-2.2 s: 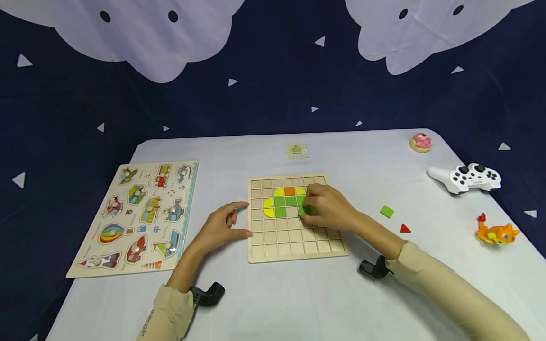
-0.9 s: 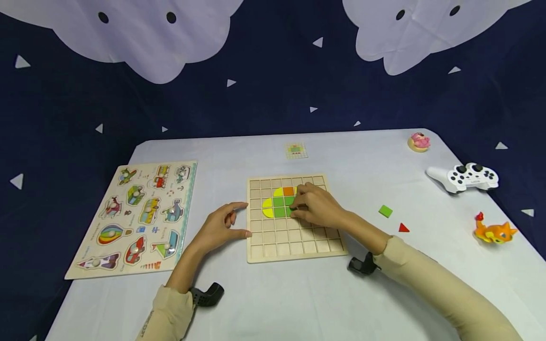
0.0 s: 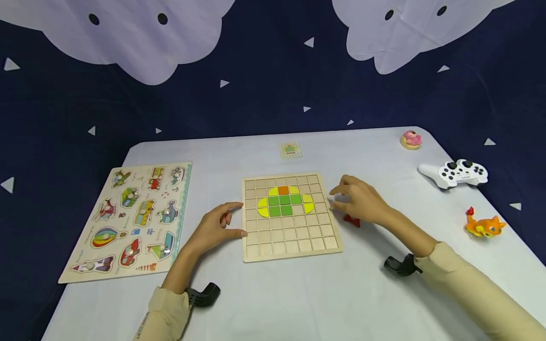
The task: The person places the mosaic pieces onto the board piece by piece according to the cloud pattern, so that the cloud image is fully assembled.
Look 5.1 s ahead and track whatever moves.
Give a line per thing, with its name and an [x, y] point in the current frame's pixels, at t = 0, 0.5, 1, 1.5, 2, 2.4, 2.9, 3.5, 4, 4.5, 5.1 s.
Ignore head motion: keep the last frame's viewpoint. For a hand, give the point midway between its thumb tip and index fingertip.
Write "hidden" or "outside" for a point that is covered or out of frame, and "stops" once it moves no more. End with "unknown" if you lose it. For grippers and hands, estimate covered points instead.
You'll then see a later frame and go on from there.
green square tile: [378, 207] [378, 207] [377, 206] [353, 201] [319, 202] [303, 207] [297, 209] stops
right hand: [332, 201] [376, 207] [380, 209] [356, 204] [323, 205] [307, 209] [300, 210] [300, 213] [332, 212] [357, 223] [359, 224]

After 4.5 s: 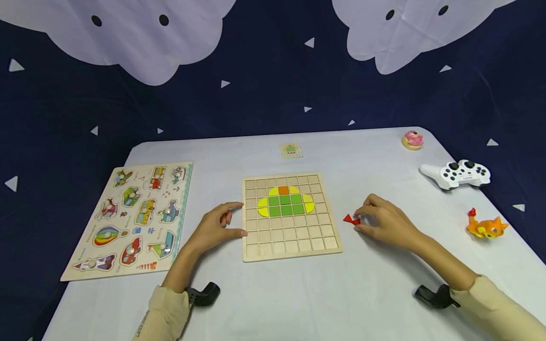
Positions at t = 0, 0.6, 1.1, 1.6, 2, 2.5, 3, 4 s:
red triangle tile: [357, 222] [356, 221] [356, 221] [356, 219] [332, 215] [295, 217] [276, 223] [276, 225]
right hand: [357, 223] [359, 224] [359, 224] [358, 222] [335, 217] [296, 220] [278, 225] [313, 217]

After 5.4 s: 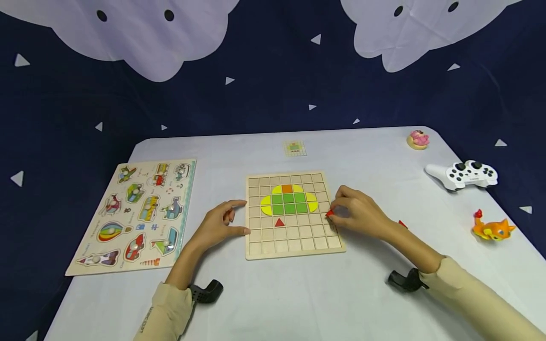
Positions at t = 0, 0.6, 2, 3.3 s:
red triangle tile: [330, 214] [292, 219] stops
right hand: [332, 216] [293, 221] [300, 222] [404, 226]

